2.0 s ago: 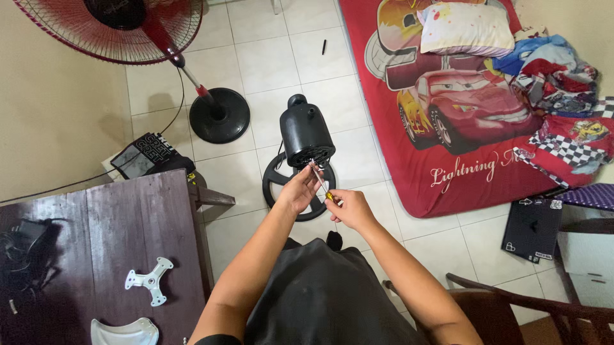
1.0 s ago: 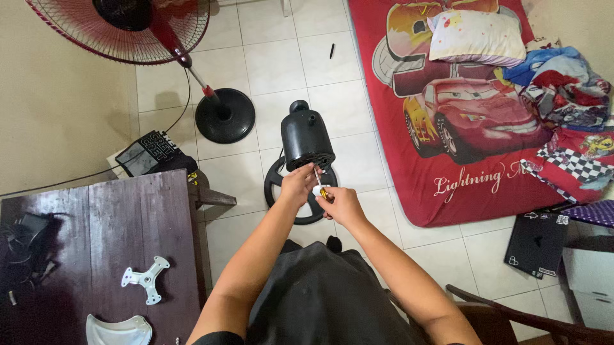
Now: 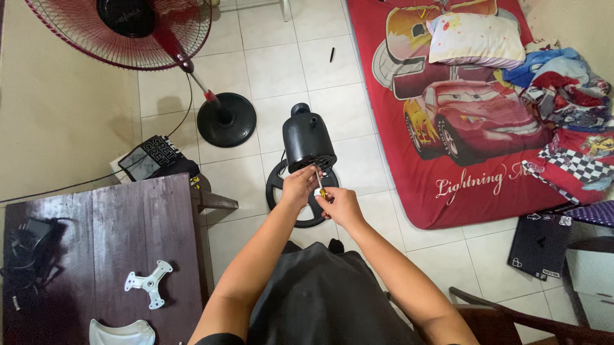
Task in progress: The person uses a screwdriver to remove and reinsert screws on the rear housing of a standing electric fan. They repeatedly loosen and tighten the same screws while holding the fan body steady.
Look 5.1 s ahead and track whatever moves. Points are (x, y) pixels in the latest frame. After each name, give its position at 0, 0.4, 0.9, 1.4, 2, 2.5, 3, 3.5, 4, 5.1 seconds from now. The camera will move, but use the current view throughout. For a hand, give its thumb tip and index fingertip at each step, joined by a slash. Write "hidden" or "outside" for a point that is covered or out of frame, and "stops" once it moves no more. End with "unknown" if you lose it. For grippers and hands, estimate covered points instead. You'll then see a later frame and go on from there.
left hand: (313, 168)/(317, 168) (292, 169)/(295, 174) (300, 150)/(293, 157) (302, 152)/(302, 160) (299, 150)/(302, 157) (300, 148)/(304, 157) (302, 148)/(303, 157) (301, 147)/(303, 155) (303, 146)/(292, 150) (317, 166)/(320, 170)
right hand: (316, 197)/(319, 200) (317, 195)/(318, 193) (317, 194)/(318, 194) (320, 195)/(320, 193) (315, 199)/(322, 197) (325, 190)/(324, 195) (323, 193)/(328, 194) (331, 186)/(326, 192) (331, 188)/(324, 193) (326, 190)/(324, 195)

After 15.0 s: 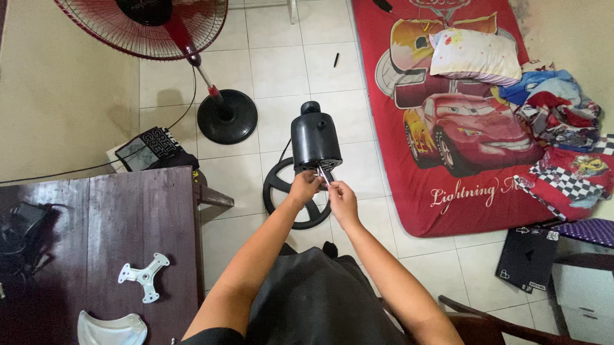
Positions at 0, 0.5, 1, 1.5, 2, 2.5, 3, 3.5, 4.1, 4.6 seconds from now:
yellow-handled screwdriver: (328, 184) (327, 185) (329, 184) (366, 172) (349, 162) (347, 161) (346, 162) (353, 155) stops
left hand: (321, 177)/(322, 174) (321, 176)/(323, 181) (325, 190)/(328, 190) (292, 174)/(294, 174) (301, 171)/(296, 163) (299, 170)/(296, 163) (299, 169)/(297, 162) (305, 165)/(292, 162) (308, 165)/(310, 168) (309, 166)/(308, 165)
right hand: (329, 185)/(326, 185) (326, 189)/(326, 184) (331, 187)/(327, 184) (361, 175)/(359, 181) (344, 166)/(346, 153) (343, 167)/(344, 158) (342, 167)/(344, 163) (344, 160)/(348, 153) (340, 163)/(341, 161) (338, 163)/(343, 168)

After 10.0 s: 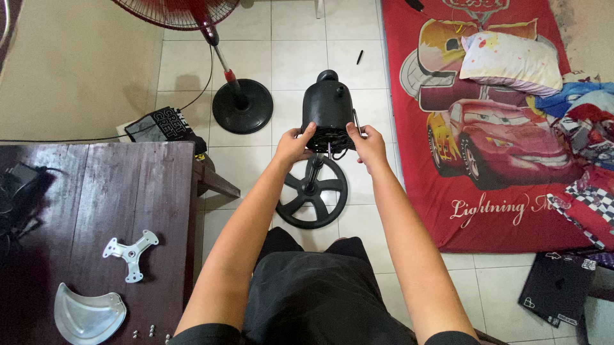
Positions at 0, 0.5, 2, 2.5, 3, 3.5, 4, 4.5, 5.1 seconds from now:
yellow-handled screwdriver: (358, 126) (382, 147) (336, 147) (334, 148) (376, 148) (355, 157) (341, 152) (350, 122) (359, 106)
black bladeless standing fan: (327, 119) (332, 123) (332, 116) (332, 118) (335, 121) (331, 117) (331, 118) (329, 109) (330, 86)
left hand: (313, 124)/(305, 133) (301, 131)/(309, 142) (311, 128)/(320, 147) (311, 129)/(318, 151) (312, 145)/(308, 146) (317, 148)/(312, 151) (311, 142)/(311, 154) (316, 137)/(319, 155) (331, 135)/(335, 131)
right hand: (348, 124)/(354, 137) (374, 141)/(371, 157) (332, 150)/(332, 154) (331, 151)/(334, 157) (358, 147)/(367, 145) (347, 150)/(349, 154) (333, 150)/(330, 161) (336, 128)/(332, 140) (344, 110)/(336, 121)

